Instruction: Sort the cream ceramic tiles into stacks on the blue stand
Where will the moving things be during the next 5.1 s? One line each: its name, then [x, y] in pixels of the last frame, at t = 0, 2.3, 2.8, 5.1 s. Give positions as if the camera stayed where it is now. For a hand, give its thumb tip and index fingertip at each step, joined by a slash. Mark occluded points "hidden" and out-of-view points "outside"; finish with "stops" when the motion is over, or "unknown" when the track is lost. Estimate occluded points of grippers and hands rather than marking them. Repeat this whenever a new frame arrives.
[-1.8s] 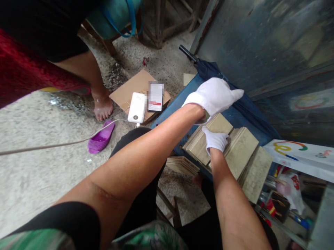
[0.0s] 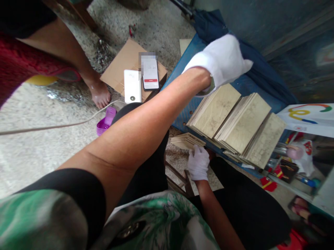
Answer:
cream ceramic tile: hidden [216, 110] [220, 109] [230, 113]
left hand: [246, 63]/[236, 71] [214, 88]/[205, 96] [221, 89]/[210, 95] [181, 131]/[178, 133]
right hand: [193, 151]/[194, 147] [320, 110]/[300, 109] [332, 110]/[304, 110] unknown

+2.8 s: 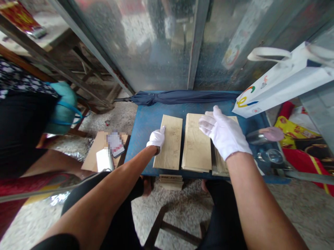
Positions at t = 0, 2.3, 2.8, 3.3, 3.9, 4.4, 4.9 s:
cream ceramic tile: hidden hidden hidden [177, 198] [182, 197] [185, 192] [189, 206]
left hand: [164, 127]/[164, 134] [160, 177]/[162, 179] [159, 186]/[163, 188] [172, 202]/[168, 195] [175, 202]/[176, 196] [179, 197]/[182, 194] [176, 206]/[177, 201]

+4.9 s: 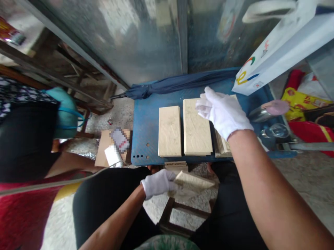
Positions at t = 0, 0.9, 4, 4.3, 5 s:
cream ceramic tile: [191, 185] [169, 130] [174, 131] stops
left hand: [181, 187]/[181, 183] [165, 119]/[166, 124] [171, 167]/[169, 174] [172, 177]/[171, 173] [173, 188]/[173, 177]

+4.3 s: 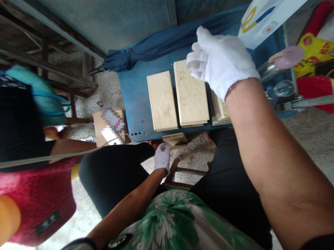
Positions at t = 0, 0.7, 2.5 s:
cream ceramic tile: hidden [178, 151] [156, 97]
left hand: [170, 148]/[169, 146] [173, 158]/[172, 149] [143, 86]/[152, 90]
right hand: [199, 25]/[195, 44] [203, 28]/[198, 44] [159, 74]/[164, 84]

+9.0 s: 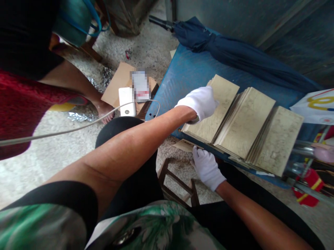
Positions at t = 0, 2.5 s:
cream ceramic tile: [186, 147] [234, 123]
left hand: [217, 102]/[211, 95] [251, 111]/[237, 127]

